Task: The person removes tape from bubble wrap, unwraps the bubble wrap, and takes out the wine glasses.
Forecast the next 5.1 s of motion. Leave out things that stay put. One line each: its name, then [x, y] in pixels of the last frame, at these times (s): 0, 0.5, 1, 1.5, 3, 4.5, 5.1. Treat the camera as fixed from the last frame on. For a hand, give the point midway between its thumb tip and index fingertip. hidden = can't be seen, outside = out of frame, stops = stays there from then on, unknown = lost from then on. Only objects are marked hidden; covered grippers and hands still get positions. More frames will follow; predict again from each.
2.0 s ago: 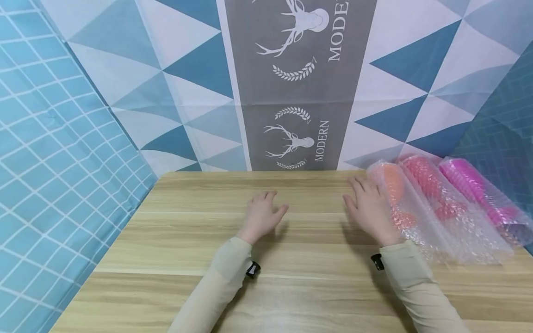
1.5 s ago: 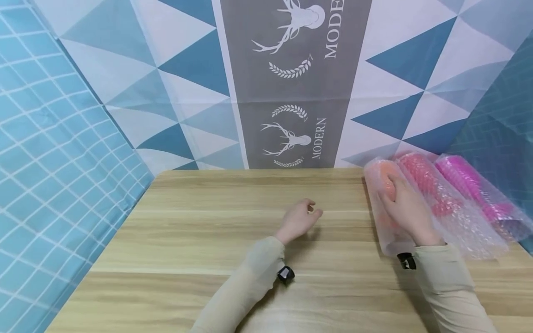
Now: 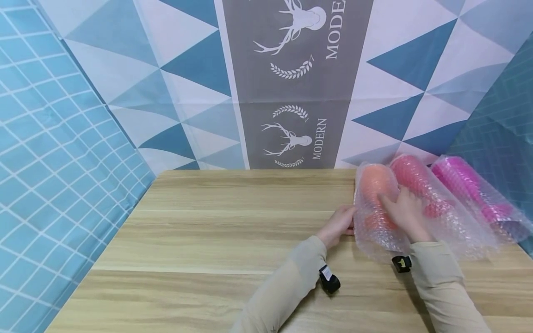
orange plastic wine glass: [377, 195] [373, 196] [365, 197] [354, 199] [329, 205] [305, 219] [302, 225]
clear bubble wrap sheet: [380, 212] [376, 213] [369, 215] [359, 217] [333, 224] [309, 241] [306, 248]
left hand: [362, 213] [354, 204] [348, 206] [333, 201] [308, 205] [284, 221] [281, 227]
right hand: [388, 188] [380, 184] [373, 189] [361, 191] [339, 203] [315, 220] [314, 222]

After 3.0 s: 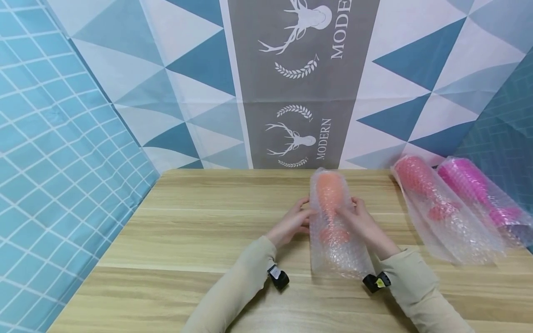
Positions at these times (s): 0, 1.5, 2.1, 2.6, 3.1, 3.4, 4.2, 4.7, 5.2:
orange plastic wine glass: [332, 206] [308, 220] [305, 225] stops
clear bubble wrap sheet: [336, 225] [312, 242] [309, 249] stops
left hand: [311, 206] [287, 221] [284, 228] [282, 228] [283, 203] [289, 192] [296, 193] stops
right hand: [342, 204] [318, 221] [317, 222] [315, 200] stops

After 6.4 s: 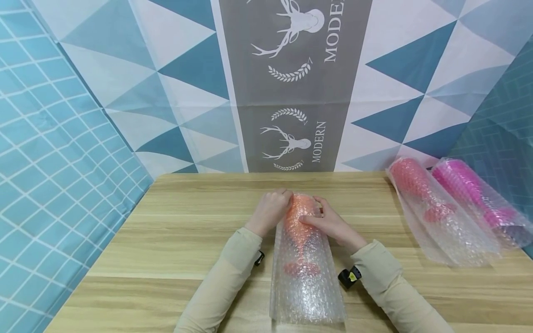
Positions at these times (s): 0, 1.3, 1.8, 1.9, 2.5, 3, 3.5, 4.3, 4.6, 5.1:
left hand: [287, 199] [286, 197] [285, 196] [285, 196] [281, 194] [279, 194] [277, 196] [274, 199] stops
right hand: [305, 207] [303, 207] [303, 208] [303, 208] [304, 209] [304, 209] [304, 208] [300, 209] [296, 213] [293, 217]

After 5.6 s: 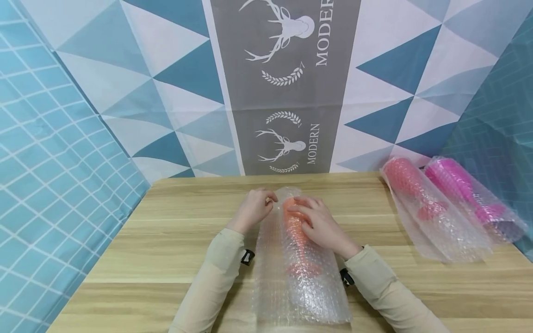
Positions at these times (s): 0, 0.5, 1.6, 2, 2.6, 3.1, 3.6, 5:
left hand: [269, 203] [266, 202] [264, 201] [264, 201] [264, 201] [263, 201] [263, 200] [259, 199]

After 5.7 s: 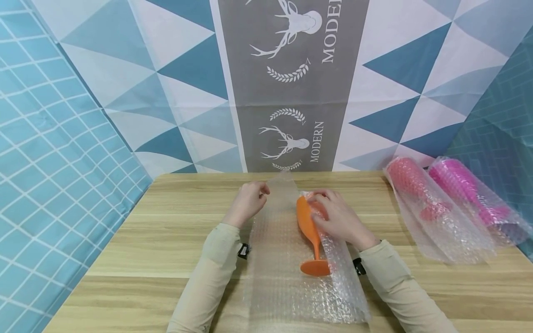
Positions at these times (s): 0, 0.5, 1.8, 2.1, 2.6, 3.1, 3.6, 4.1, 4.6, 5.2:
right hand: [307, 210] [313, 207] [317, 201] [318, 199] [320, 197] [322, 196] [328, 196] [332, 195] [334, 194] [337, 195]

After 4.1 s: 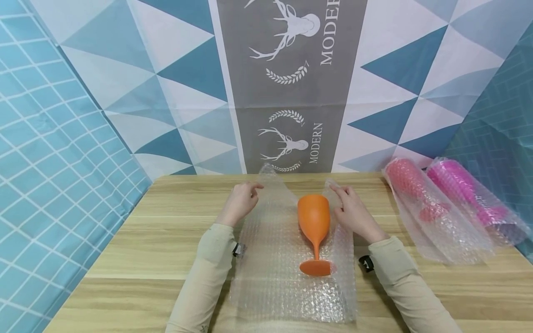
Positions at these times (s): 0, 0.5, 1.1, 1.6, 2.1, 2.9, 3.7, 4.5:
orange plastic wine glass: [316, 230] [316, 230] [316, 230] [313, 230] [308, 230] stops
left hand: [253, 192] [252, 192] [250, 192] [248, 192] [247, 193] [245, 196] [244, 201] [242, 209]
right hand: [331, 195] [333, 195] [336, 196] [339, 197] [344, 198] [347, 199] [349, 201] [349, 205]

